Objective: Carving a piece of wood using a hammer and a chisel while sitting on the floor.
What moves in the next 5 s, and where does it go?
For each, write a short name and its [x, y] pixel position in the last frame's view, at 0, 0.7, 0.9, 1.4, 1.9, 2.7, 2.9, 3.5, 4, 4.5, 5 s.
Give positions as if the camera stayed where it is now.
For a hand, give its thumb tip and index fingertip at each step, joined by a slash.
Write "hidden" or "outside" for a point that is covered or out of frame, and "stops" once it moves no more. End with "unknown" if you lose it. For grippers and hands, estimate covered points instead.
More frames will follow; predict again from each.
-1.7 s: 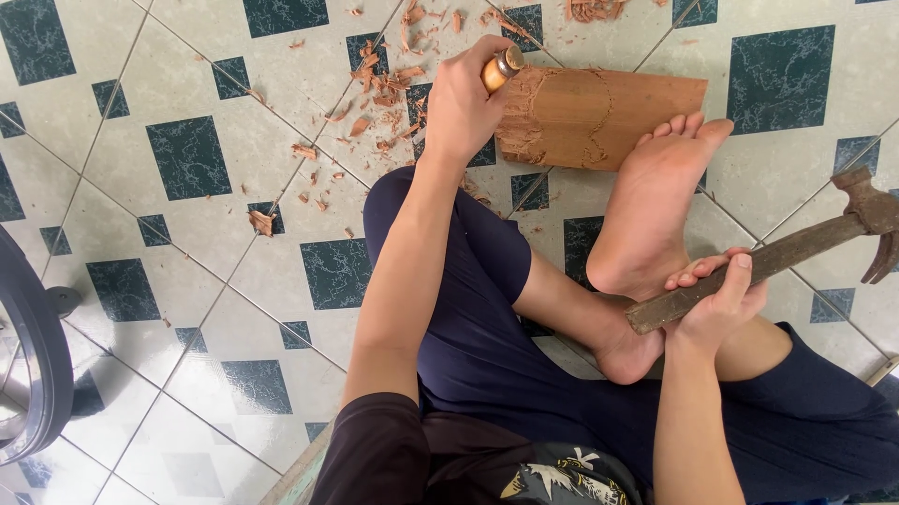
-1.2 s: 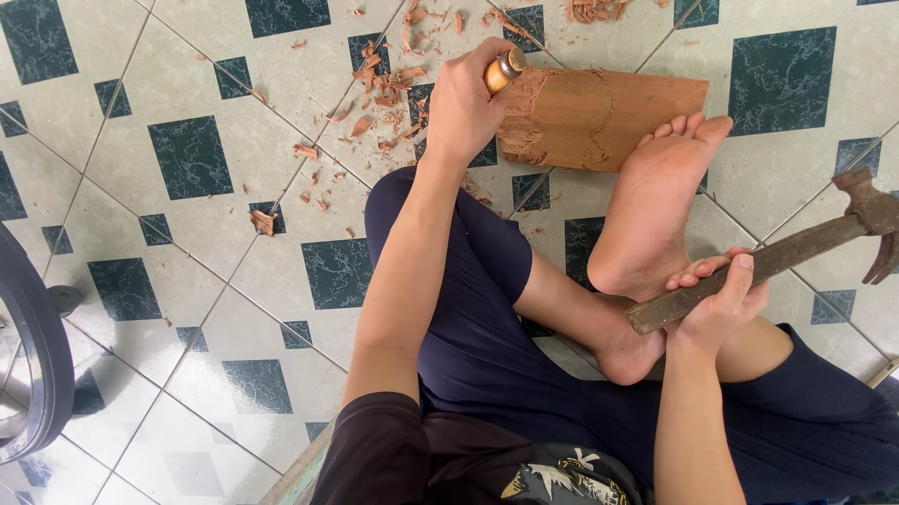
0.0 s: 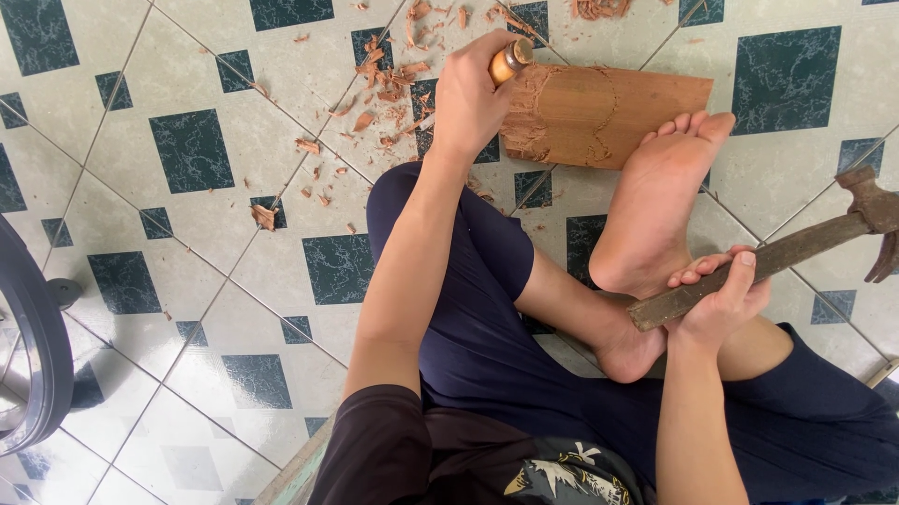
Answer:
left hand: [515, 74]/[524, 46] [503, 66]/[505, 35] [509, 67]/[504, 47] [509, 69]/[510, 48] [511, 72]/[506, 58] [510, 69]/[506, 52] [505, 64]/[505, 43] [512, 52]/[511, 32] [510, 55]/[509, 30] [507, 53]/[491, 1] [517, 55]/[513, 36]

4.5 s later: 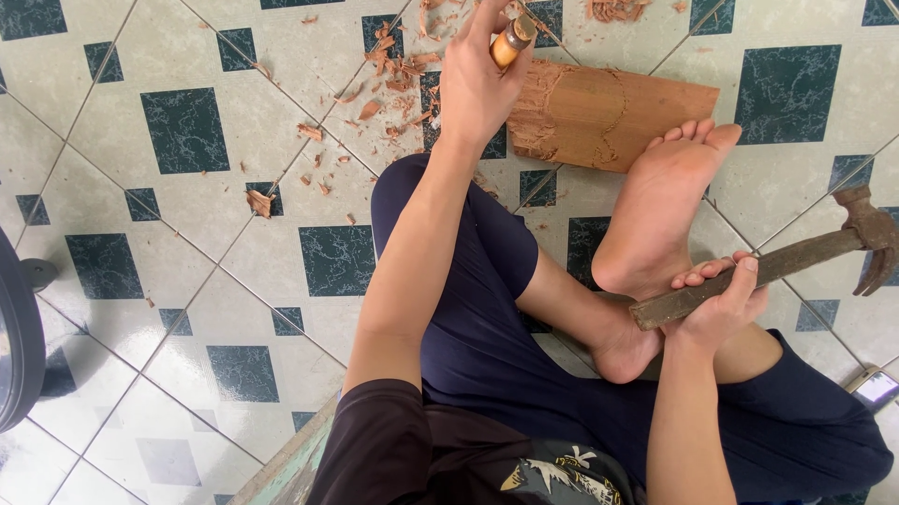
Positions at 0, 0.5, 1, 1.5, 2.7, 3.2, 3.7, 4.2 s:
left hand: [524, 44]/outside [536, 46]/[535, 25] [546, 19]/[528, 24] [552, 35]/[549, 18] [565, 35]/[552, 18] [561, 36]/[548, 20] [553, 35]/[541, 20] [547, 24]/[537, 22]

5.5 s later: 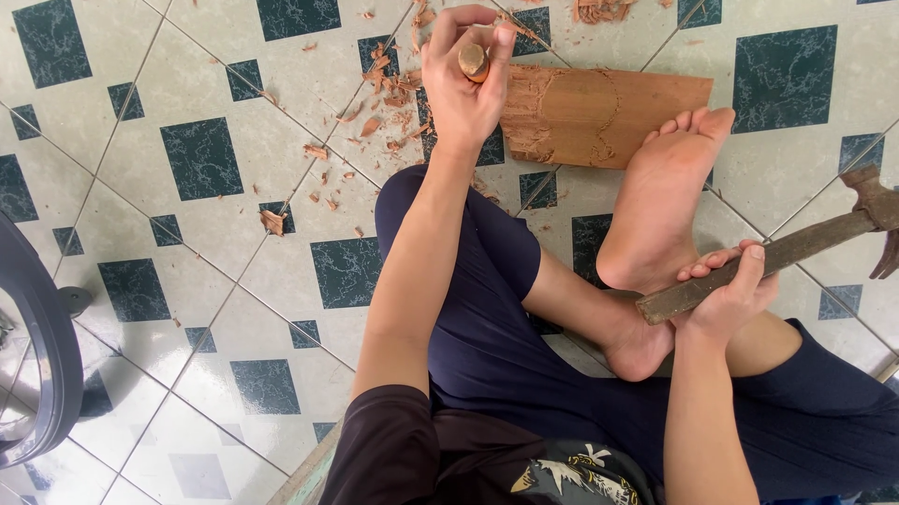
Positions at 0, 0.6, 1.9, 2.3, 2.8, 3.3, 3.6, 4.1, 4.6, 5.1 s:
wooden-handled chisel: [475, 66] [476, 65] [472, 67] [474, 65] [473, 62] [471, 65] [472, 64] [479, 67] [485, 64] [488, 84]
claw hammer: [787, 248] [786, 247] [783, 246] [785, 247] [783, 248] [783, 247] [782, 246] [780, 247] [770, 252] [751, 266]
left hand: [510, 30]/[509, 51] [518, 29]/[501, 49] [520, 32]/[506, 54] [520, 29]/[503, 52] [518, 24]/[507, 34] [521, 28]/[507, 36] [518, 31]/[510, 30] [509, 29]/[510, 31] [520, 27]/[508, 39] [517, 76]/[528, 34]
right hand: [760, 248]/[748, 243] [761, 247]/[749, 242] [758, 246]/[746, 241] [759, 246]/[747, 241] [759, 247]/[745, 241] [757, 247]/[745, 241] [757, 247]/[744, 240] [755, 247]/[744, 242] [748, 248]/[736, 245] [718, 264]/[715, 262]

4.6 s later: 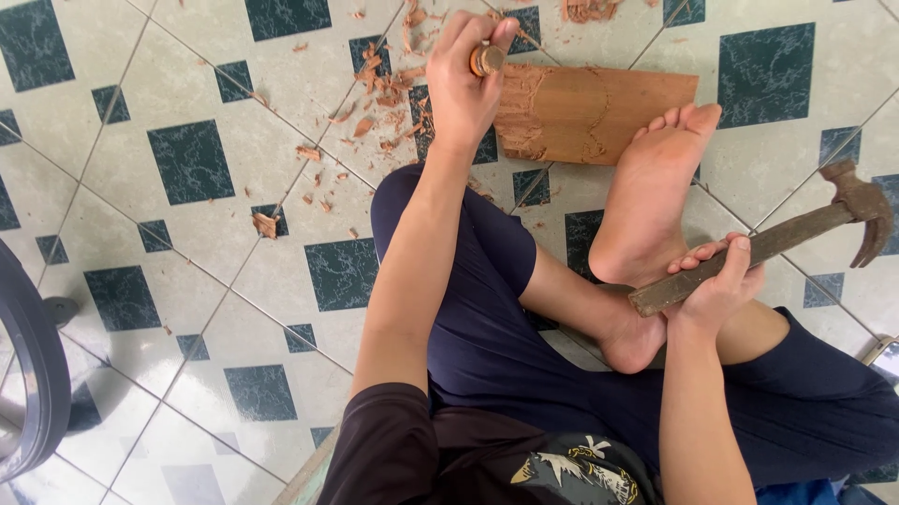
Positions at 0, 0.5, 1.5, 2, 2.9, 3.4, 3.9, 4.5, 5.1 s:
wooden-handled chisel: [480, 65] [484, 85] [478, 94] [480, 94] [472, 104] [513, 100] [542, 115] [617, 144] [604, 154]
claw hammer: [768, 243] [750, 257] [781, 272] [757, 266] [763, 252] [773, 237] [771, 232] [770, 243] [749, 248]
left hand: [514, 27]/[502, 39] [512, 77]/[521, 35] [514, 93]/[519, 59] [512, 93]/[521, 60] [501, 100]/[516, 60] [547, 63]/[537, 100] [584, 81]/[570, 127] [658, 137]/[642, 136] [652, 170]/[633, 162]
right hand: [746, 240]/[734, 238] [717, 256]/[714, 254] [733, 268]/[733, 263] [718, 266]/[715, 264] [737, 248]/[728, 240] [736, 237]/[730, 237] [725, 237]/[721, 237] [744, 251]/[734, 246] [734, 287]/[698, 260]

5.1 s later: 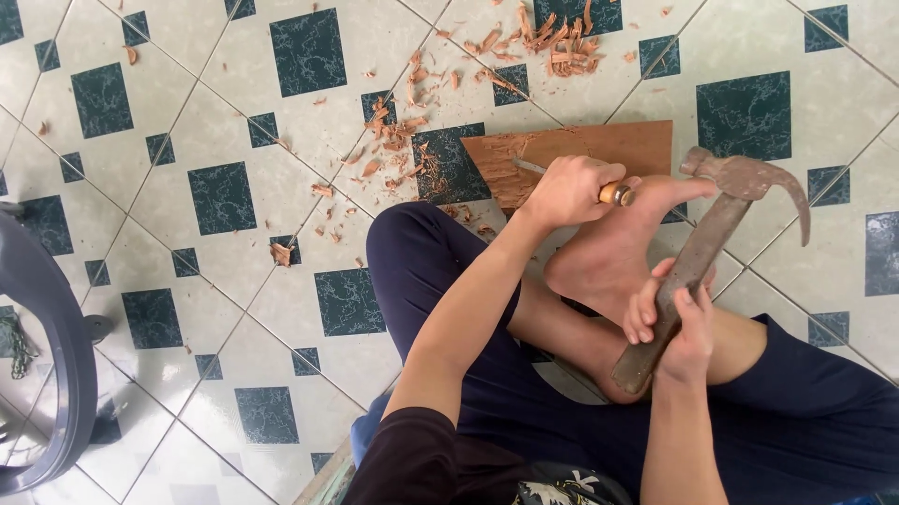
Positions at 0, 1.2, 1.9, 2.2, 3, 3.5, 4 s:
wooden-handled chisel: [576, 182] [581, 161] [577, 170] [580, 169] [559, 167] [586, 239] [551, 375]
claw hammer: [698, 255] [719, 265] [708, 244] [709, 251] [694, 258] [741, 276] [736, 276]
left hand: [619, 195]/[601, 189] [617, 157]/[609, 162] [614, 172]/[608, 166] [616, 173]/[611, 166] [594, 167]/[585, 165] [638, 263]/[626, 254] [554, 389]/[540, 408]
right hand: [688, 290]/[657, 268] [691, 275]/[686, 295] [677, 260]/[671, 269] [678, 269]/[670, 277] [664, 277]/[658, 289] [712, 285]/[701, 293] [712, 280]/[705, 292]

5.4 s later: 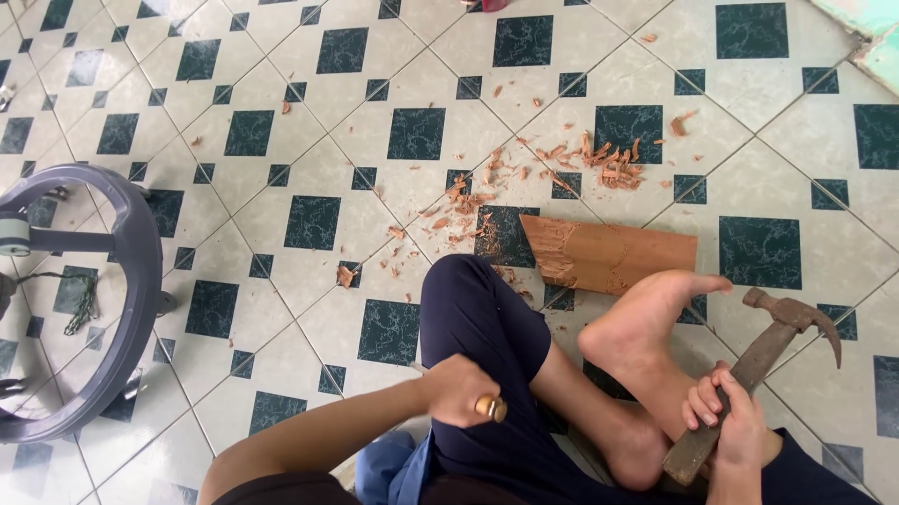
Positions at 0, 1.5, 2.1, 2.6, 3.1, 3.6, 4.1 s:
wooden-handled chisel: [480, 404] [620, 247] [620, 251] [623, 246] [620, 247] [621, 253] [616, 243]
claw hammer: [746, 375] [745, 368] [749, 369] [723, 358] [694, 342] [710, 335] [720, 329]
left hand: [489, 406]/[480, 398] [667, 259]/[636, 248] [663, 268]/[642, 258] [666, 256]/[641, 253] [653, 256]/[644, 251] [653, 257]/[647, 253] [649, 242]/[640, 239]
right hand: [726, 370]/[720, 376] [729, 368]/[719, 372] [733, 372]/[723, 371] [691, 371]/[685, 362] [679, 346]/[672, 351] [677, 335]/[681, 361] [700, 328]/[702, 352]

